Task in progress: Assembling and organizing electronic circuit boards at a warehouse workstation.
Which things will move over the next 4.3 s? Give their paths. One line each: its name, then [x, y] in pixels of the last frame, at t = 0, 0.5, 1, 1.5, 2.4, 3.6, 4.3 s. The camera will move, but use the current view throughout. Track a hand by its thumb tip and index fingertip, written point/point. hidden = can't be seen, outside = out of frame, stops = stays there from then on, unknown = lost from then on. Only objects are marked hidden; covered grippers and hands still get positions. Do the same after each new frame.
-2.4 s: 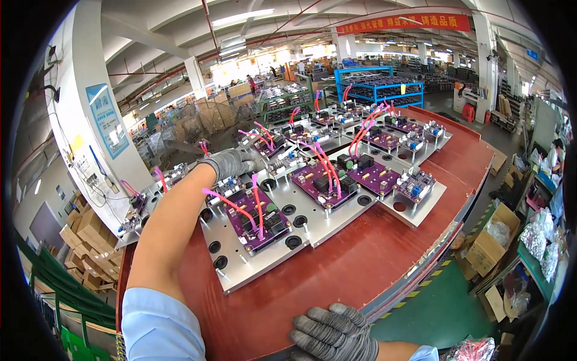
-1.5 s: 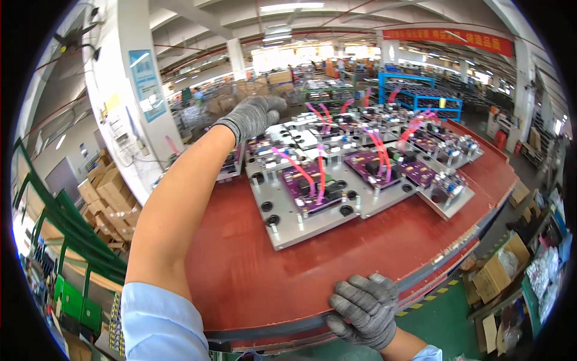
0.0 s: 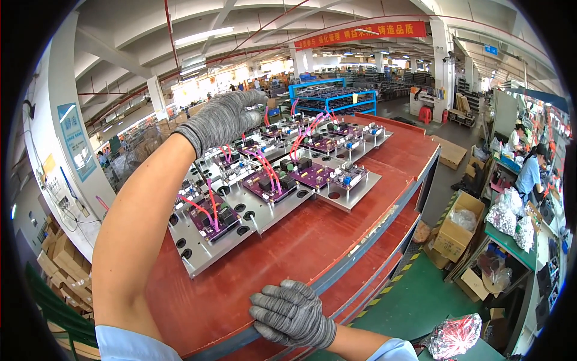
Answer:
left hand: [259, 116]/[264, 100] [252, 143]/[248, 132] outside/[200, 345] unknown
right hand: [259, 325]/[254, 309] [264, 321]/[260, 309] [282, 293]/[290, 273] outside outside outside unknown

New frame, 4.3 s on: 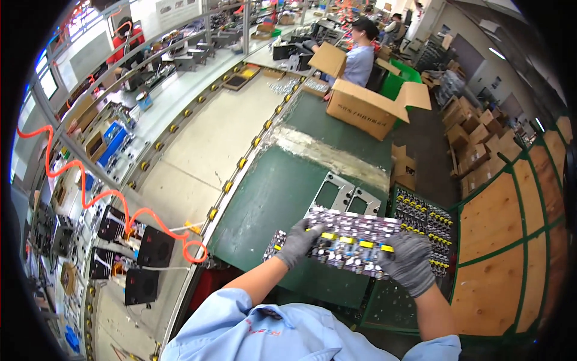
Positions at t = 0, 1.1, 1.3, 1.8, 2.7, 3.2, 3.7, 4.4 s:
purple circuit board panel with yellow parts: [352, 242] [366, 252] [340, 269] [320, 266] stops
small purple circuit board: hidden [292, 220] [259, 221] [280, 246] [281, 249] [279, 225] [263, 188] [281, 197]
small purple circuit board: hidden hidden hidden hidden hidden hidden [294, 226] [262, 191]
left hand: [325, 225]/[320, 222] [290, 222]/[293, 217] [263, 220]/[257, 215] [278, 244]/[276, 239] [277, 249]/[276, 243] [289, 228]/[280, 219] [272, 191]/[260, 186] [280, 206]/[270, 196]
right hand: [382, 257]/[392, 243] [376, 252]/[366, 250] [350, 265]/[353, 267] [324, 271]/[335, 266] [336, 281]/[348, 276] [292, 216]/[291, 221] [296, 214]/[295, 217] [302, 230]/[309, 227]

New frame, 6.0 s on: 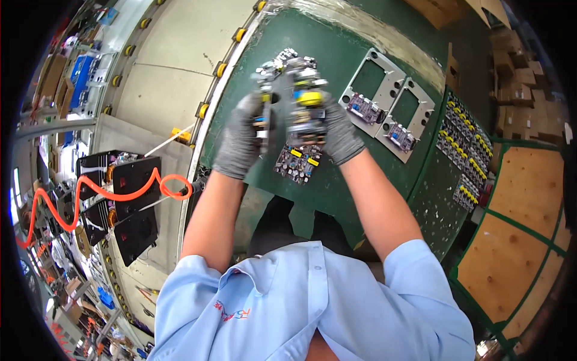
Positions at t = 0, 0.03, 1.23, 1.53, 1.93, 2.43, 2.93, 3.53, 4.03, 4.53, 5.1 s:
purple circuit board panel with yellow parts: [307, 101] [327, 96] [333, 140] [313, 137] [335, 122] [338, 92] [312, 83] stops
small purple circuit board: [265, 113] [251, 112] [260, 119] stops
small purple circuit board: hidden hidden hidden hidden [237, 90] [247, 109] [247, 109] [244, 116] stops
purple circuit board panel with yellow parts: [453, 151] [453, 151] [453, 151] [453, 151] [453, 151] [453, 151] [453, 151] [453, 151] [440, 141] [442, 141] [467, 183]
left hand: [254, 90]/[276, 98] [243, 95]/[266, 102] [330, 151]/[311, 127] [303, 124]/[299, 119] [245, 97]/[237, 92] [258, 115]/[240, 103] [255, 115]/[238, 101] [273, 79]/[262, 65] [338, 173]/[337, 153] [357, 203]/[353, 189] [447, 174]/[440, 159]
right hand: [331, 90]/[309, 93] [348, 90]/[325, 91] [340, 135]/[341, 133] [322, 120]/[312, 118] [338, 103]/[330, 110] [333, 90]/[340, 82] [313, 84]/[330, 80] [443, 155]/[444, 155] [454, 154]/[460, 149] [457, 150]/[464, 149] [492, 198]/[502, 193]

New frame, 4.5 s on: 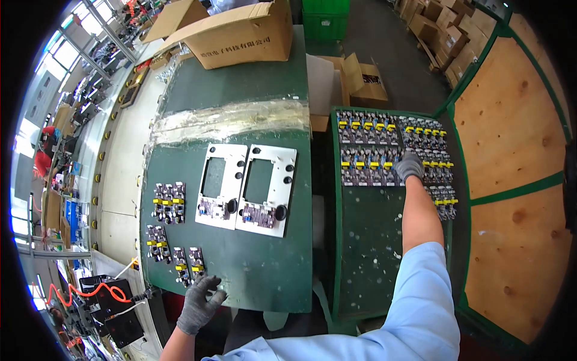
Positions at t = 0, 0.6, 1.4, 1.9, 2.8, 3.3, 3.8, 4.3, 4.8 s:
purple circuit board panel with yellow parts: [371, 167] [346, 226] [208, 265] [203, 298] [212, 275] [245, 298] [253, 323] [327, 288] [287, 298]
small purple circuit board: hidden hidden hidden hidden hidden hidden hidden [213, 266] [182, 281]
left hand: [224, 295]/[219, 283] [312, 230]/[310, 212] [150, 271]/[147, 241] [204, 291]/[195, 251] [191, 263]/[198, 255] [227, 290]/[221, 276] [208, 330]/[243, 312] [240, 261]/[221, 247] [265, 296]/[254, 271]
right hand: [392, 164]/[403, 156] [395, 223]/[411, 203] [319, 209]/[300, 193] [204, 290]/[210, 270] [240, 319]/[247, 283] [267, 294]/[273, 280] [297, 307]/[290, 287] [357, 288]/[358, 271] [310, 294]/[312, 280]

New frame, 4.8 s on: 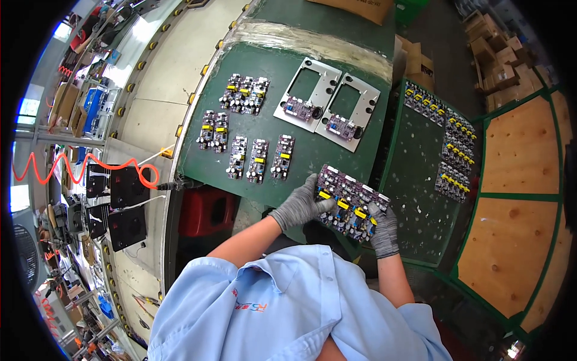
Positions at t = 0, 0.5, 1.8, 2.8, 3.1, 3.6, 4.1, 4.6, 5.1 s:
purple circuit board panel with yellow parts: [351, 204] [343, 202] [354, 203] [372, 223] [365, 216] [349, 198] [343, 191] [403, 212] [376, 216]
small purple circuit board: hidden hidden hidden [325, 167] [316, 160] [300, 162] stops
small purple circuit board: hidden hidden hidden hidden hidden hidden hidden [342, 176] [316, 157]
left hand: [330, 198]/[320, 175] [325, 189]/[326, 184] [349, 202]/[331, 181] [327, 171]/[321, 159] [326, 171]/[326, 161] [350, 204]/[333, 185] [346, 192]/[333, 183] [350, 181]/[338, 178] [330, 178]/[319, 157]
right hand: [371, 204]/[370, 195] [367, 197]/[359, 188] [363, 200]/[366, 191] [384, 215]/[377, 205] [378, 208]/[374, 198] [353, 191]/[351, 184] [352, 182]/[344, 179] [418, 195]/[400, 197] [388, 204]/[380, 204]

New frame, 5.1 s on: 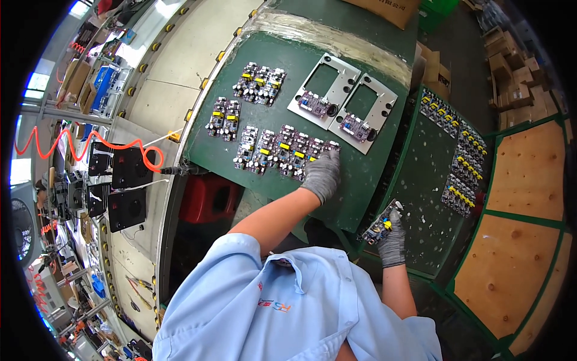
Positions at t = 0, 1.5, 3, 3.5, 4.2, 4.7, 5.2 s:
purple circuit board panel with yellow parts: [382, 222] [342, 171] stops
purple circuit board panel with yellow parts: [459, 197] [459, 197] [301, 205] [288, 208] [255, 203] [279, 208] [247, 198]
left hand: [340, 179]/[331, 156] [226, 177]/[222, 175] [259, 223]/[274, 195] [254, 197]/[261, 182] [231, 192]/[235, 177] [263, 202]/[261, 185] [241, 188]/[249, 179]
right hand: [396, 211]/[387, 210] [408, 192]/[411, 192] [345, 199]/[343, 197] [334, 203]/[314, 194] [356, 182]/[371, 179] [320, 197]/[305, 195] [378, 211]/[357, 213]

